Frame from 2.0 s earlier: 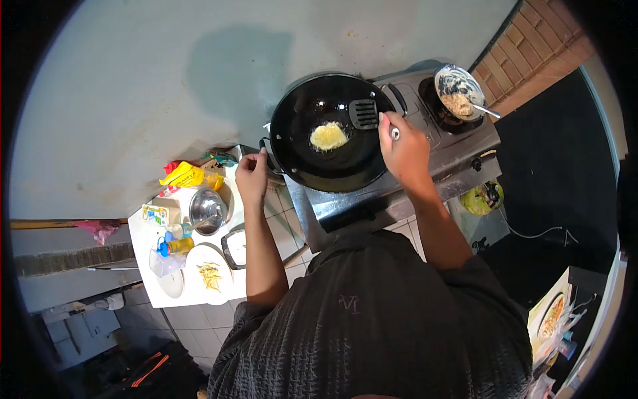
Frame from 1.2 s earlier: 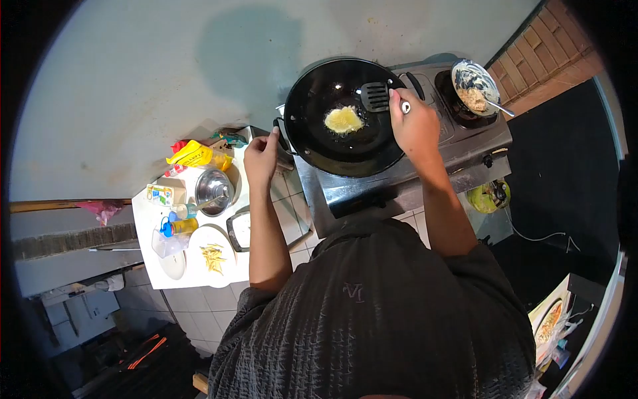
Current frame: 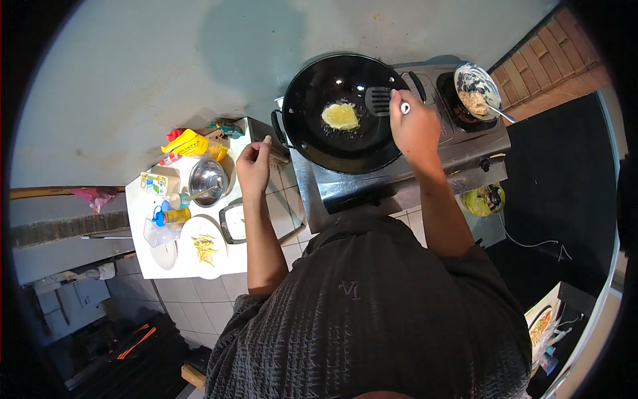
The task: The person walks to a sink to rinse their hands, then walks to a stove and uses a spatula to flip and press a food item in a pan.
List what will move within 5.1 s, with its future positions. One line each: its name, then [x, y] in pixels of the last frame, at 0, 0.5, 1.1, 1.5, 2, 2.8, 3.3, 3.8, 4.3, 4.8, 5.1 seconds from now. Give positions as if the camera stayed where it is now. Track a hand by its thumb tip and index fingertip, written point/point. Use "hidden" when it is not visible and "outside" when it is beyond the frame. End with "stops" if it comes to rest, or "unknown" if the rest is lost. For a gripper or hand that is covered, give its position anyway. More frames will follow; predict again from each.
slotted metal spatula: [389, 102] [385, 102] [389, 100] [388, 98] [391, 96] [386, 91] [375, 89] [381, 93] [390, 97] [392, 110] [389, 111]
left hand: [268, 135]/[268, 146] [267, 138]/[269, 147] [269, 136]/[271, 147] [270, 138]/[271, 147] [269, 140]/[271, 150] [270, 139]/[271, 147] [268, 134]/[270, 143] [271, 116]/[269, 129] [273, 116]/[274, 128] [272, 124]/[276, 136] [272, 128]/[274, 135]
right hand: [396, 90]/[401, 97] [396, 88]/[400, 96] [396, 91]/[401, 98] [393, 89]/[398, 95] [396, 85]/[400, 90] [390, 86]/[394, 89] [389, 88]/[391, 87] [386, 89]/[389, 89] [398, 99]/[401, 97] [401, 126]/[403, 122] [397, 131]/[398, 127]

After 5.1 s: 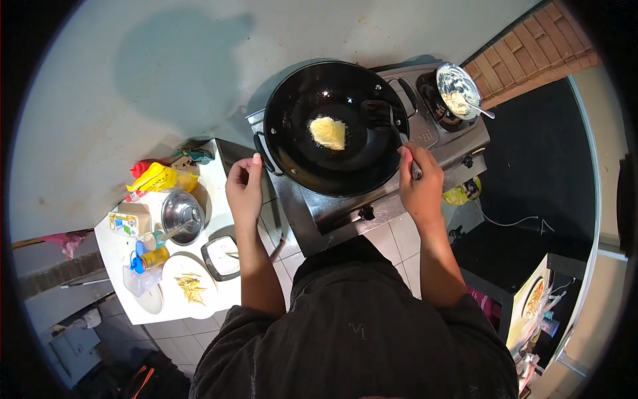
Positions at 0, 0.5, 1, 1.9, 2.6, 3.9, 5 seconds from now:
slotted metal spatula: [394, 128] [393, 117] [396, 100] [374, 109] [385, 110] [375, 111] [371, 125]
left hand: [257, 155]/[258, 162] [256, 163]/[256, 168] [282, 194]/[282, 199] [248, 151]/[248, 154] [248, 157]/[250, 162] [250, 161]/[251, 166] [245, 162]/[247, 165]
right hand: [404, 149]/[405, 144] [399, 121]/[401, 119] [402, 101]/[400, 97] [391, 97]/[389, 97] [396, 105]/[396, 105] [396, 104]/[392, 104] [400, 108]/[392, 114]

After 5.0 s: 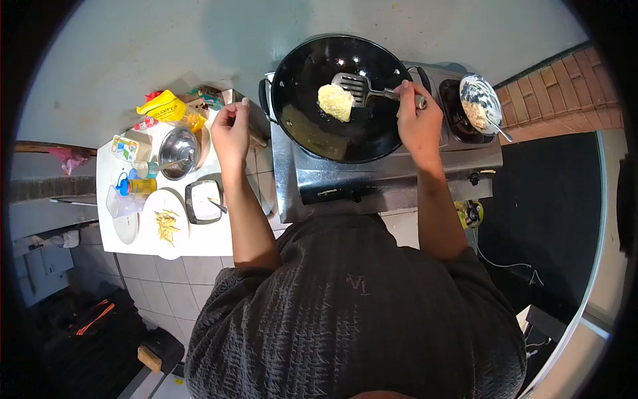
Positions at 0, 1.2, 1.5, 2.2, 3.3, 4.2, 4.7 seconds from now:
slotted metal spatula: [374, 93] [391, 87] [384, 85] [389, 80] [378, 80] [379, 84] [369, 99]
left hand: [245, 100]/[247, 105] [246, 102]/[248, 107] [248, 100]/[250, 106] [258, 91]/[258, 101] [261, 90]/[261, 103] [255, 93]/[255, 108] [256, 97]/[258, 110]
right hand: [406, 81]/[399, 89] [406, 84]/[405, 85] [406, 86]/[404, 89] [408, 77]/[408, 80] [403, 77]/[402, 81] [404, 81]/[401, 86] [395, 103]/[393, 105]

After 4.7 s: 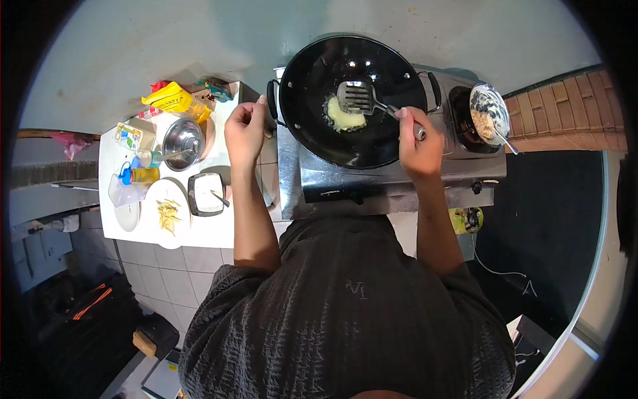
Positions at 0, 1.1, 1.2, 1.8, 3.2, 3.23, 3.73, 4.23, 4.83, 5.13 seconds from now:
slotted metal spatula: [379, 106] [384, 106] [383, 102] [393, 97] [400, 98] [399, 99] [393, 99] [393, 98] [397, 96] [397, 91]
left hand: [264, 96]/[266, 109] [254, 106]/[255, 119] stops
right hand: [405, 113]/[403, 114] [406, 112]/[404, 112] [408, 112]/[407, 111] [423, 79]/[420, 85] [415, 93]/[416, 94] stops

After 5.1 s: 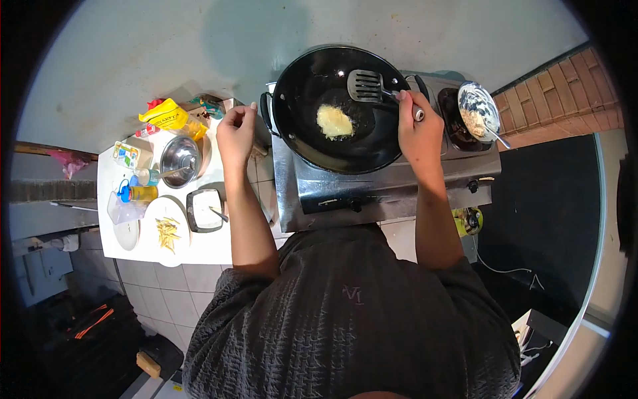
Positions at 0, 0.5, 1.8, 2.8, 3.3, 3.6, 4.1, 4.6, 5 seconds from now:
slotted metal spatula: [385, 93] [388, 95] [378, 100] [374, 100] [397, 109] [395, 102] [391, 103] [396, 108] [376, 109]
right hand: [403, 94]/[403, 97] [403, 91]/[404, 92] [406, 89]/[405, 94] [396, 93]/[395, 95] [412, 90]/[414, 97] [409, 89]/[409, 93] [404, 90]/[406, 94] [411, 84]/[413, 94] [401, 75]/[401, 89]

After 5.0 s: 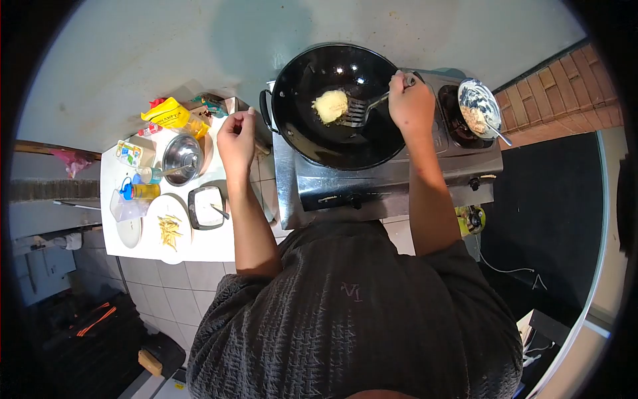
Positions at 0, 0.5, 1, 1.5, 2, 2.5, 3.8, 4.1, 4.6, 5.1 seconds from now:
slotted metal spatula: [374, 105] [372, 95] [370, 83] [375, 85] [392, 90] [387, 90] [389, 97] stops
left hand: [251, 107]/[252, 115] [245, 109]/[246, 115] [235, 109]/[237, 117] [242, 108]/[244, 114] [244, 108]/[245, 114] [246, 109]/[248, 115] [250, 105]/[252, 111] [252, 104]/[254, 111] [238, 119]/[244, 130] [262, 101]/[259, 113]
right hand: [399, 70]/[399, 85] [408, 66]/[400, 79] [402, 60]/[397, 72] [400, 64]/[399, 75] [415, 66]/[415, 76] [401, 73]/[405, 81] [403, 80]/[407, 89] [404, 79]/[408, 87] [413, 84]/[414, 93] [409, 66]/[412, 81]

